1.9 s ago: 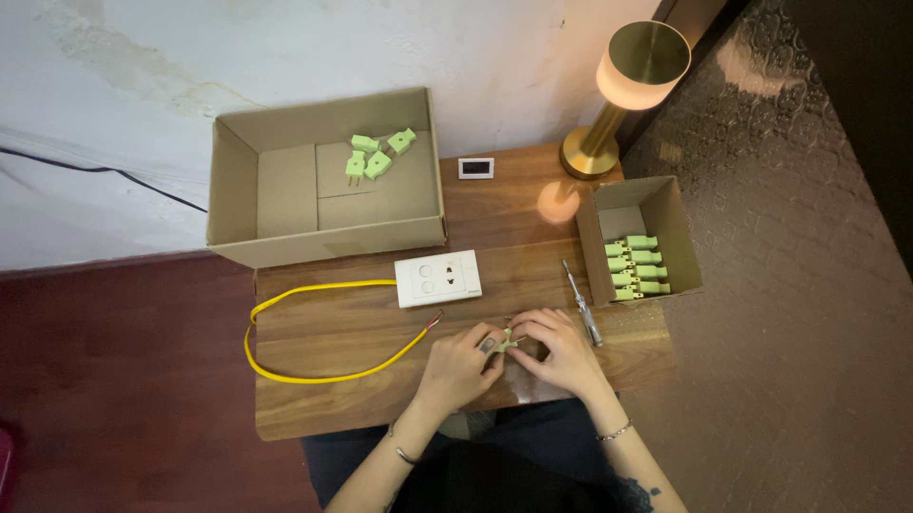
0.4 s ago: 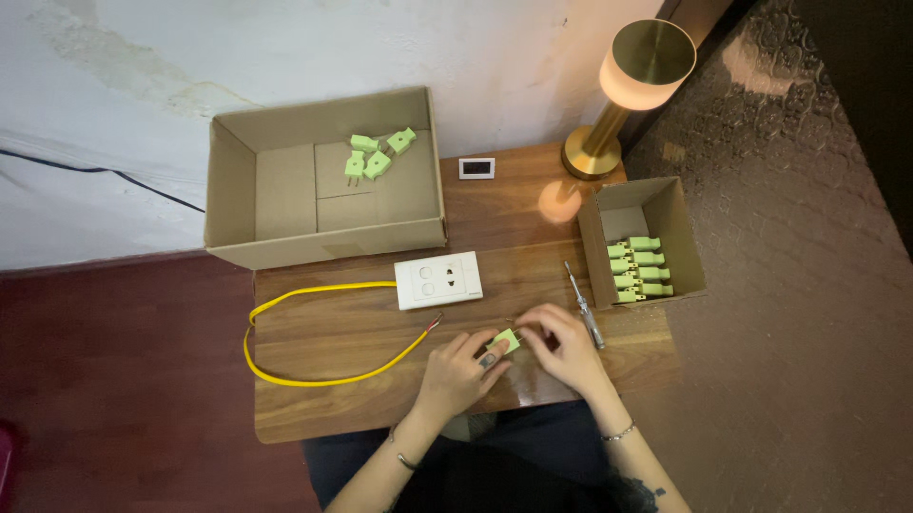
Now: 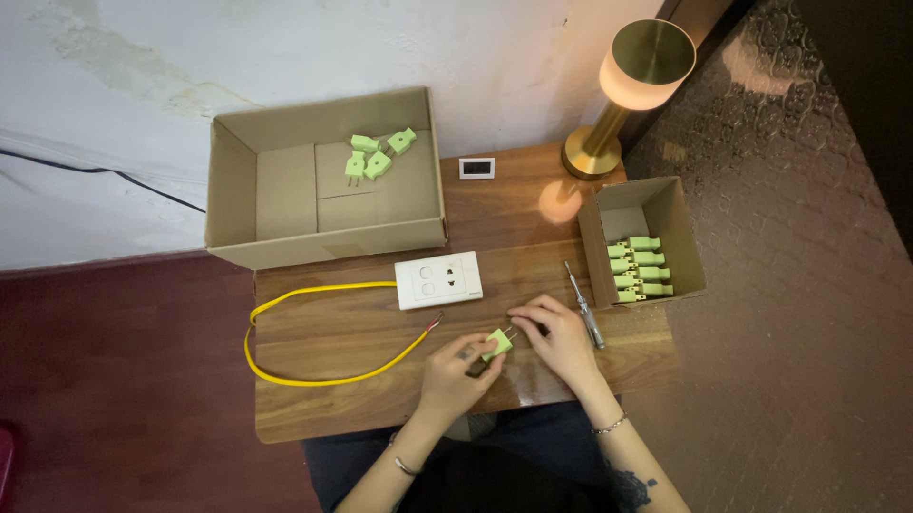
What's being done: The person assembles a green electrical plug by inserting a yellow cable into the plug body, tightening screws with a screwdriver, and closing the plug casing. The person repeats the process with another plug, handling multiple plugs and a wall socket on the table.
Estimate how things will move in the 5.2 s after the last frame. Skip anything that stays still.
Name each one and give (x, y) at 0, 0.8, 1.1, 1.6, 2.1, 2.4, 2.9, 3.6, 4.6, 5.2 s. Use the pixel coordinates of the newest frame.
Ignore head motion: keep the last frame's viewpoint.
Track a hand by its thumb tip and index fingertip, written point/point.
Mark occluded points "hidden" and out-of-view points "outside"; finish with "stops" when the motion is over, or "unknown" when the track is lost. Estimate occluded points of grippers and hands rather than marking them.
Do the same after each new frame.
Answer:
green electrical plug: (496, 345) (489, 333) (495, 335) (497, 336) (497, 336) (498, 335) (500, 337) (510, 333) (496, 320) (494, 318)
clear-handled screwdriver: (585, 308) (585, 308) (585, 308) (585, 308) (585, 308) (585, 308) (585, 308) (585, 308) (563, 318) (551, 339)
left hand: (502, 357)/(499, 347) (480, 330)/(488, 336) (484, 331)/(482, 341) (488, 333)/(491, 337) (488, 333)/(490, 340) (489, 333)/(489, 338) (490, 333)/(490, 342) (507, 347)/(510, 339) (497, 332)/(495, 327) (495, 329)/(493, 326)
right hand: (514, 320)/(509, 317) (518, 329)/(516, 322) (500, 343)/(500, 340) (500, 342)/(500, 337) (501, 343)/(502, 340) (502, 342)/(501, 339) (502, 344)/(504, 338) (511, 337)/(507, 319) (575, 332)/(578, 322) (581, 349)/(559, 336)

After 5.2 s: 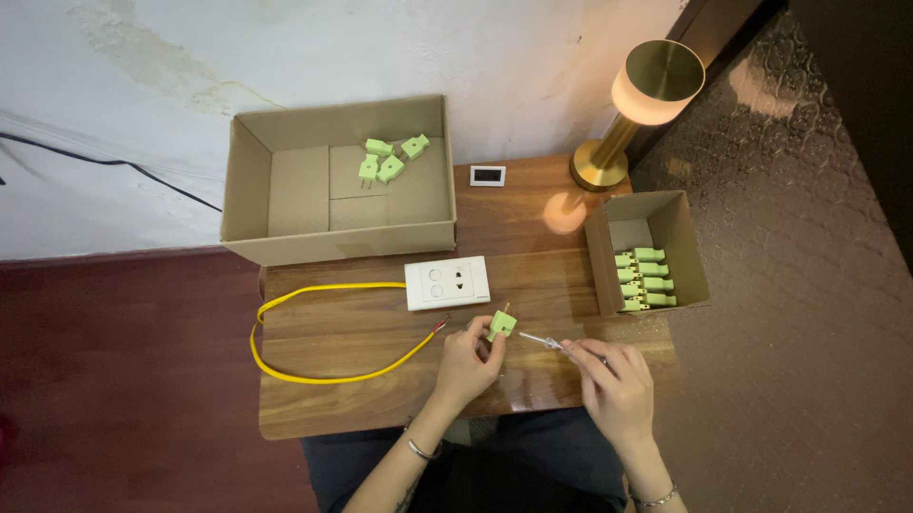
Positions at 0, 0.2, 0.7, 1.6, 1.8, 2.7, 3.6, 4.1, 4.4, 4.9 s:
right hand: (587, 357)/(566, 344) (583, 357)/(562, 344) (574, 366)/(552, 349) (551, 364)/(562, 367) (547, 361)/(562, 362) (547, 359)/(559, 363) (542, 358)/(567, 369) (554, 363)/(558, 354) (553, 363)/(556, 354) (548, 352)/(574, 367)

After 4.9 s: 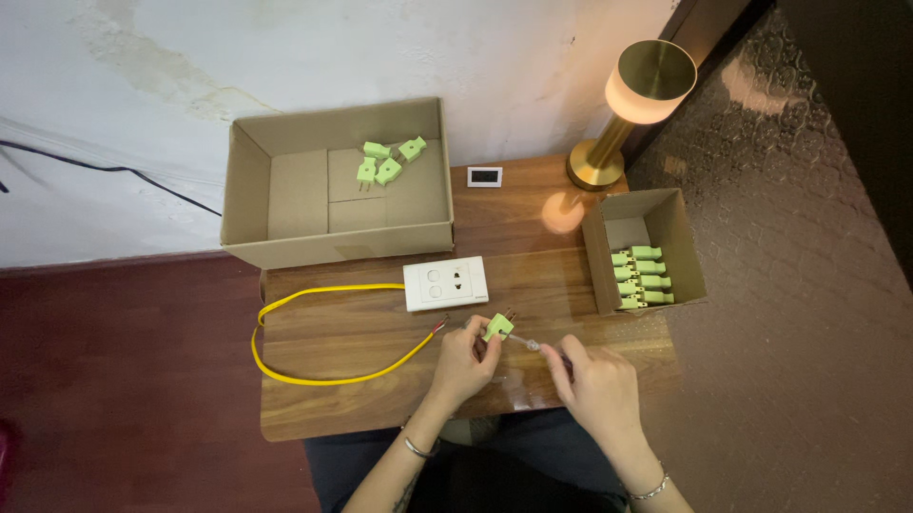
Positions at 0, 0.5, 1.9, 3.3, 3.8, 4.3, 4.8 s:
right hand: (545, 350)/(571, 365) (544, 360)/(550, 361) (546, 368)/(552, 342) (533, 358)/(533, 343) (537, 350)/(542, 346) (533, 363)/(540, 348) (533, 370)/(528, 357)

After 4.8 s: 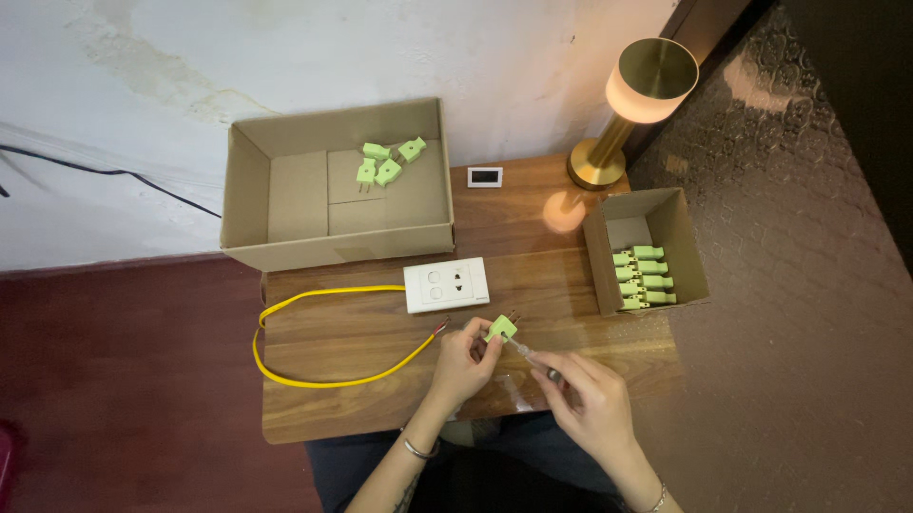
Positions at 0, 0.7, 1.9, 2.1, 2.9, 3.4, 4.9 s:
clear-handled screwdriver: (532, 358) (537, 352) (537, 352) (537, 350) (538, 350) (538, 350) (563, 346)
right hand: (535, 372)/(530, 360) (537, 360)/(540, 351) (537, 363)/(542, 354) (539, 358)/(546, 351) (543, 364)/(543, 353) (539, 358)/(547, 353) (568, 355)/(571, 348)

